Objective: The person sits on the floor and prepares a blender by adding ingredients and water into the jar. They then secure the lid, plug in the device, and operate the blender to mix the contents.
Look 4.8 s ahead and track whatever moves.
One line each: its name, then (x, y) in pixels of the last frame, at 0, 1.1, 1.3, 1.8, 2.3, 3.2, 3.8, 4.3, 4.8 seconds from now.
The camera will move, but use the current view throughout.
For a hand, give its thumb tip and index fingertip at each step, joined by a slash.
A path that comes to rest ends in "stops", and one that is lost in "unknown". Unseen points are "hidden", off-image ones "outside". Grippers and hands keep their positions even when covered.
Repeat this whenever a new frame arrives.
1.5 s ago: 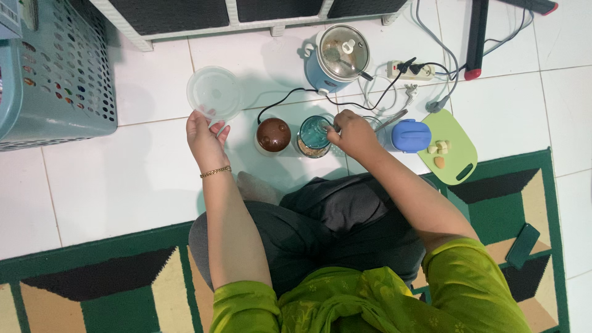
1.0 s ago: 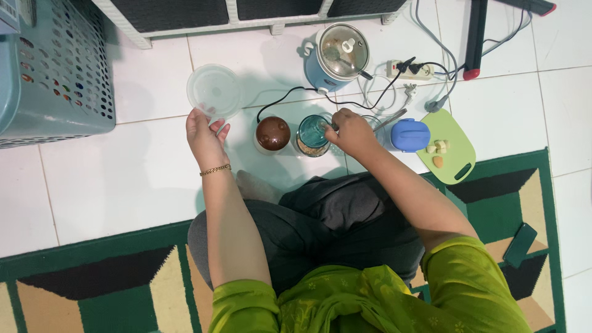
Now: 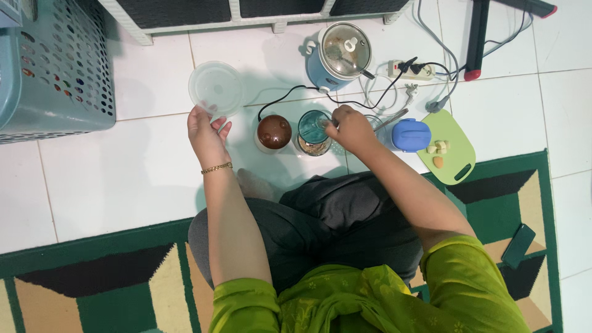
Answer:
clear round plastic lid: (216, 88) (215, 86) (215, 86) (212, 83) (172, 89) (172, 75) (278, 85) (331, 132) (331, 141)
teal glass mug: (314, 127) (333, 118) (333, 120) (342, 119) (284, 74) (225, 65) (219, 71) stops
left hand: (197, 108)/(205, 104) (199, 109)/(205, 102) (200, 107)/(206, 100) (197, 104)/(204, 96) (175, 117)/(176, 109) (173, 107)/(179, 101) (255, 98)/(263, 97) (307, 130)/(312, 128) (312, 142)/(320, 135)
right hand: (327, 124)/(337, 124) (350, 116)/(351, 127) (349, 119)/(349, 128) (358, 117)/(360, 127) (308, 73)/(303, 81) (239, 66)/(242, 78) (309, 67)/(275, 73) (363, 123)/(331, 124) (346, 136)/(335, 134)

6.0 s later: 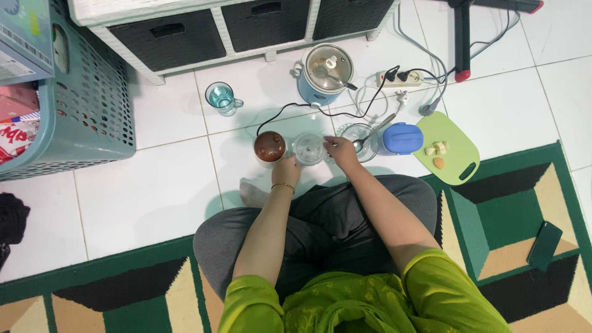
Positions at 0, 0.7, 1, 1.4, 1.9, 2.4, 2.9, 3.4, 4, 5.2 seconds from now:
brown-topped blender motor unit: (269, 147) (269, 147) (269, 147) (269, 149) (265, 133) (308, 139) (311, 143) (310, 143) (314, 145) (311, 140)
left hand: (299, 163)/(296, 155) (296, 166)/(297, 158) (282, 152)/(280, 147) (255, 139)/(260, 148) (244, 128)/(250, 124) (294, 132)/(299, 125) (297, 136)/(303, 129) stops
right hand: (325, 143)/(326, 139) (324, 146)/(324, 136) (318, 142)/(323, 124) (272, 169)/(261, 132) (266, 152)/(261, 117) (308, 158)/(302, 122) (312, 162)/(307, 126) (309, 162)/(308, 125) (318, 163)/(306, 131) (304, 155)/(316, 121)

